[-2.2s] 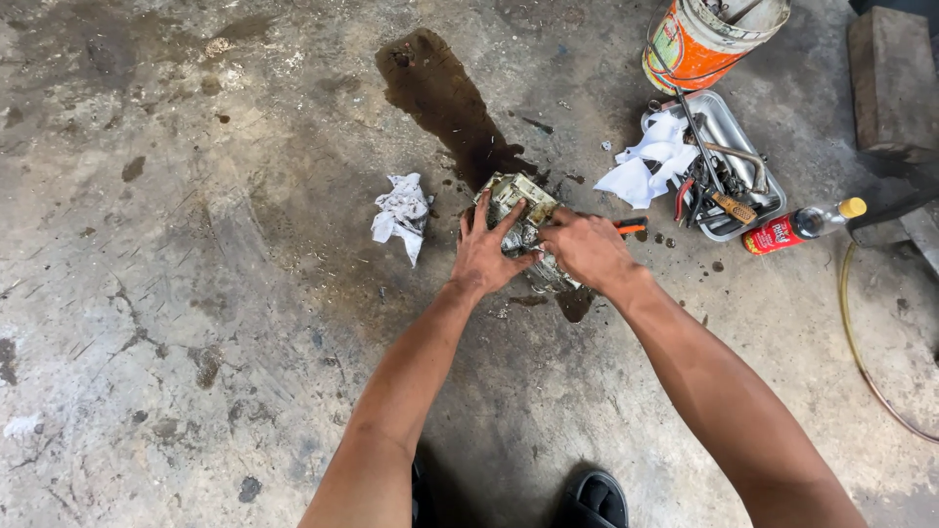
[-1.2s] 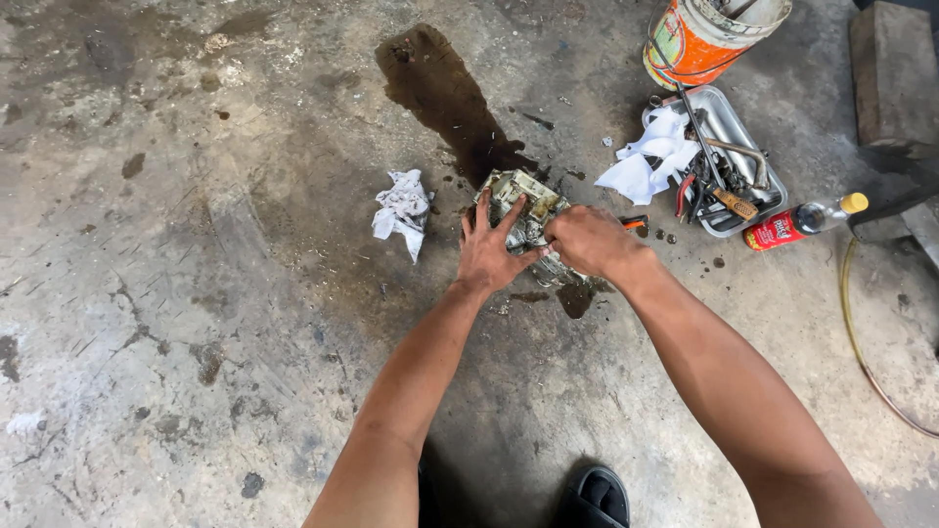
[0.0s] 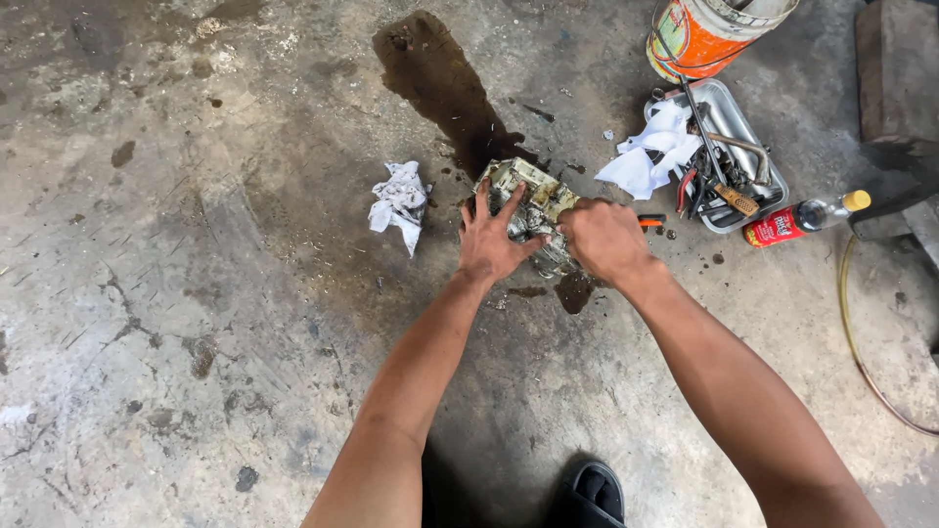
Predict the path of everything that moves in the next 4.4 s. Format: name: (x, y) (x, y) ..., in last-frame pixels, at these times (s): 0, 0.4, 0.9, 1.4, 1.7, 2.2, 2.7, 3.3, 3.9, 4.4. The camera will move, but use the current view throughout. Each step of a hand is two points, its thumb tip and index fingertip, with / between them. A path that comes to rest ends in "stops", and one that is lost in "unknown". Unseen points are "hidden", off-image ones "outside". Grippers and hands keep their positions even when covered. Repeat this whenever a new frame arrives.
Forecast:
orange utility knife: (634, 220) (615, 202) (623, 204) (610, 204) (596, 202) (625, 207) (612, 193) (626, 204) (624, 191) (620, 195)
right hand: (584, 235)/(578, 243) (566, 228)/(562, 231) (554, 230)/(555, 230) (560, 234)/(561, 244) (547, 238)/(548, 233) (554, 228)/(562, 231) (549, 225)/(565, 230) (547, 221)/(553, 222) (561, 219)/(556, 216) (559, 226)/(552, 225)

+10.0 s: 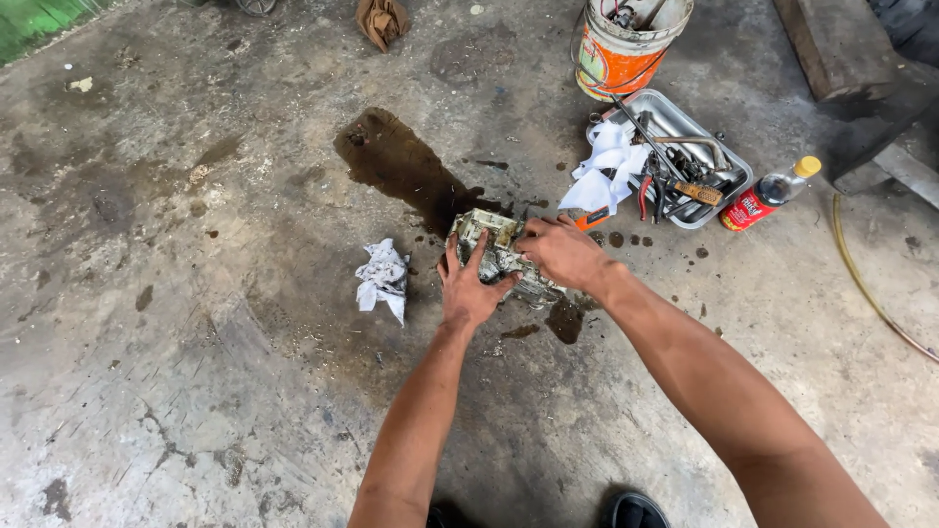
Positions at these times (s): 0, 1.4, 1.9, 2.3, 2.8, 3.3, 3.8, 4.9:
dirty metal engine casing: (506, 257) (512, 240) (510, 240) (500, 241) stops
orange utility knife: (578, 223) (544, 283) (537, 280) (535, 272) (541, 269) (555, 285) (537, 265) (583, 288)
left hand: (520, 275)/(485, 231) (512, 256)/(475, 251) (517, 261)/(472, 256) (515, 260)/(469, 259) (516, 258)/(471, 260) (516, 259)/(470, 261) (517, 259)/(472, 262) (516, 257)/(469, 255)
right hand: (526, 261)/(525, 260) (541, 283)/(535, 273) (533, 286)/(524, 278) (534, 275)/(524, 270) stops

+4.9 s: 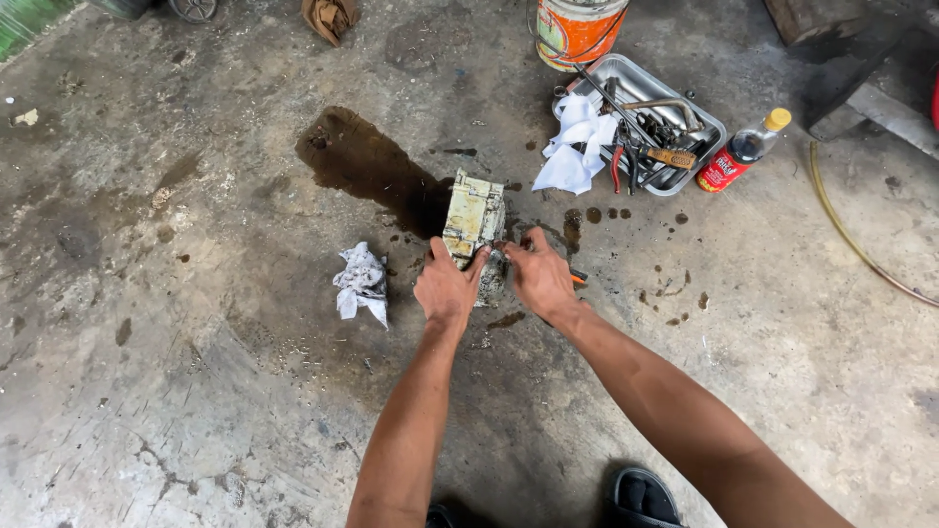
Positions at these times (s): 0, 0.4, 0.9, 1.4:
orange utility knife: (565, 274) (509, 252) (565, 287) (568, 274)

